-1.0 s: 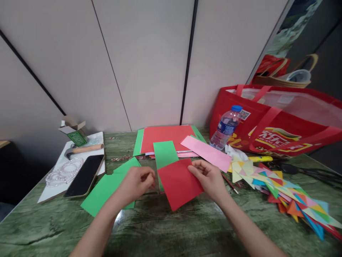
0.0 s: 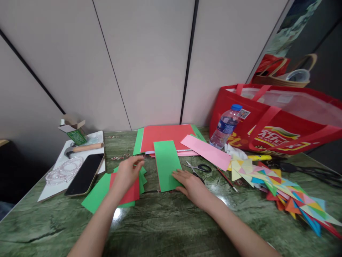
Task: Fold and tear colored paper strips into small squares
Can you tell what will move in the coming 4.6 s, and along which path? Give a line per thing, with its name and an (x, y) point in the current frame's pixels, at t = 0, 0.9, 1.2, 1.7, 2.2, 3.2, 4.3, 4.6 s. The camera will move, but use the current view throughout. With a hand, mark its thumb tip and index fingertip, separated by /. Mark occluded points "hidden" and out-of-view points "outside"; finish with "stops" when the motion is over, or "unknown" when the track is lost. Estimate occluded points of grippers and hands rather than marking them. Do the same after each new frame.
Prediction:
green paper strip: (168, 166) (168, 180) (174, 183) (174, 189) (174, 192) (174, 194) (172, 199) (172, 202)
left hand: (144, 162)/(145, 161) (163, 169)/(166, 161) (165, 168)/(171, 169) (168, 171)/(168, 164) (167, 171)/(168, 166) (167, 173)/(169, 169) (171, 179)/(172, 182) (170, 181)/(173, 184)
right hand: (178, 188)/(170, 177) (177, 180)/(175, 184) (183, 170)/(182, 172) (181, 173)/(176, 170) (180, 174)/(177, 172) (179, 175)/(179, 174) (178, 184)/(177, 183) (177, 188)/(176, 188)

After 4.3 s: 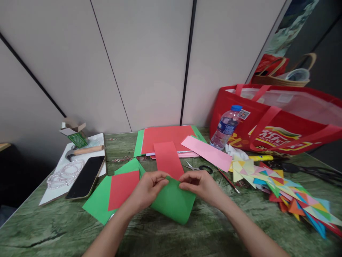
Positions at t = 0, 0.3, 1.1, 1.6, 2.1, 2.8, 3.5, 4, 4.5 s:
green paper strip: (174, 201) (174, 204) (173, 209) (176, 174) (173, 175) (173, 177) (170, 180) (171, 177) (175, 171)
left hand: (171, 181)/(173, 184) (171, 183)/(174, 186) (172, 186)/(174, 190) (162, 169)/(167, 165) (167, 174)/(166, 170) (163, 169)/(160, 174) (158, 164)/(146, 178) (158, 163)/(152, 178) (167, 170)/(167, 181)
right hand: (179, 186)/(178, 185) (178, 190)/(177, 190) (178, 197)/(179, 197) (186, 172)/(188, 172) (184, 173)/(187, 172) (184, 174)/(186, 173) (182, 176)/(185, 175) (184, 174)/(186, 174) (187, 170)/(188, 169)

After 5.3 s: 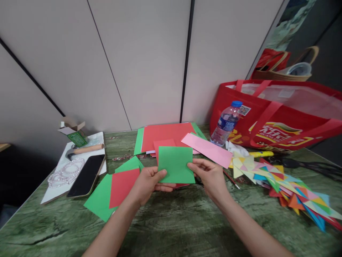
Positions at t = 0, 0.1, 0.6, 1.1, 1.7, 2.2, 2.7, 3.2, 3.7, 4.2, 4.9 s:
green paper strip: (176, 165) (177, 163) (175, 164) (179, 202) (173, 197) (172, 182) (167, 173) (122, 187) stops
red paper strip: (164, 143) (164, 143) (164, 143) (164, 143) (164, 143) (164, 143) (164, 143) (164, 143) (170, 167) (161, 184) (176, 184)
left hand: (171, 171)/(171, 174) (171, 172)/(170, 175) (166, 165)/(168, 172) (172, 188)/(162, 197) (168, 189)/(162, 201) (163, 174)/(158, 183) (150, 171)/(154, 174) (113, 165)/(114, 160) (159, 163)/(162, 170) (155, 159)/(159, 159) (170, 177)/(171, 164)
right hand: (189, 164)/(190, 162) (190, 164)/(191, 161) (187, 165)/(189, 162) (179, 182)/(173, 176) (186, 175)/(182, 177) (179, 175)/(178, 175) (186, 165)/(180, 168) (178, 188)/(169, 178) (181, 173)/(177, 173) (171, 194)/(167, 192) (181, 172)/(179, 167)

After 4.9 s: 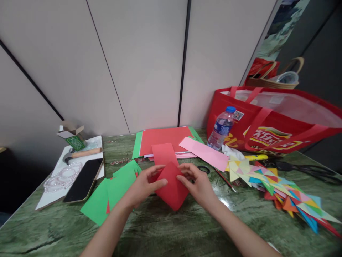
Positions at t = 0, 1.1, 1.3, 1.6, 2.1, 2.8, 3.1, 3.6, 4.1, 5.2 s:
red paper strip: (172, 186) (172, 194) (172, 194) (174, 194) (174, 190) (174, 192) (174, 199) (173, 194) (175, 178) (176, 177)
left hand: (168, 180)/(169, 167) (167, 177)/(168, 168) (167, 177)/(168, 171) (168, 178)/(168, 173) (165, 175)/(165, 170) (166, 176)/(167, 171) (169, 181)/(172, 177) (167, 177)/(167, 169) (174, 179)/(173, 172) (167, 174)/(170, 171)
right hand: (179, 176)/(177, 171) (178, 179)/(170, 173) (178, 179)/(172, 174) (178, 179)/(172, 177) (180, 178)/(177, 172) (180, 178)/(177, 175) (177, 183)/(173, 179) (178, 180)/(179, 184) (186, 168)/(185, 167) (188, 167)/(187, 166)

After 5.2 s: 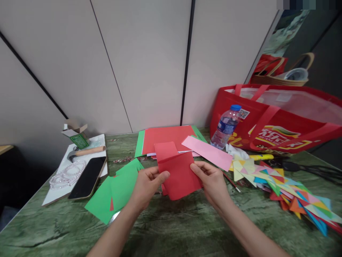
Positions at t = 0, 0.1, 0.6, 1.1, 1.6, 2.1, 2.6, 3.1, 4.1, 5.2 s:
red paper strip: (180, 176) (179, 177) (179, 177) (179, 180) (183, 173) (182, 169) (182, 167) (176, 172) (179, 206) (174, 198)
left hand: (170, 172)/(174, 169) (169, 171)/(173, 168) (166, 169)/(166, 180) (161, 166)/(165, 178) (177, 175)/(177, 190) (180, 177)/(184, 181) (180, 178)/(183, 182) (165, 168)/(165, 177) (170, 191)/(160, 196) (155, 179)/(157, 187)
right hand: (192, 166)/(190, 164) (191, 166)/(189, 165) (191, 167)/(189, 165) (190, 167)/(188, 166) (195, 163)/(193, 162) (196, 162)/(195, 161) (198, 161)/(197, 160) (190, 165)/(189, 161) (187, 183)/(186, 187) (181, 178)/(181, 181)

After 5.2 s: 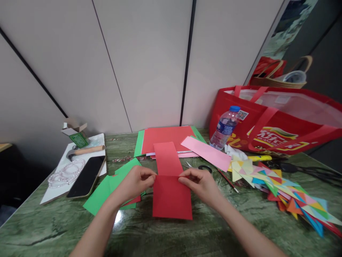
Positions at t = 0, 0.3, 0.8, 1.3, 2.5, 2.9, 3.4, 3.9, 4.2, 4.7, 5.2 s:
red paper strip: (172, 197) (155, 191) (129, 194) (121, 187) stops
red paper strip: (168, 160) (168, 160) (168, 160) (167, 167) (175, 192) (176, 191) (176, 189) (177, 188) (178, 190) stops
left hand: (153, 179)/(156, 187) (147, 170)/(148, 175) (139, 165)/(140, 161) (155, 161)/(160, 161) (169, 172)/(170, 167) (169, 172)/(170, 167) (168, 171)/(169, 167) (168, 171)/(168, 169) stops
right hand: (180, 178)/(179, 180) (177, 178)/(174, 178) (179, 193)/(171, 182) (177, 182)/(170, 183) (180, 175)/(175, 173) (181, 174)/(177, 173) (180, 176)/(179, 172) (181, 175)/(182, 174) (181, 175)/(182, 175) (180, 175)/(179, 174) (180, 176)/(178, 175)

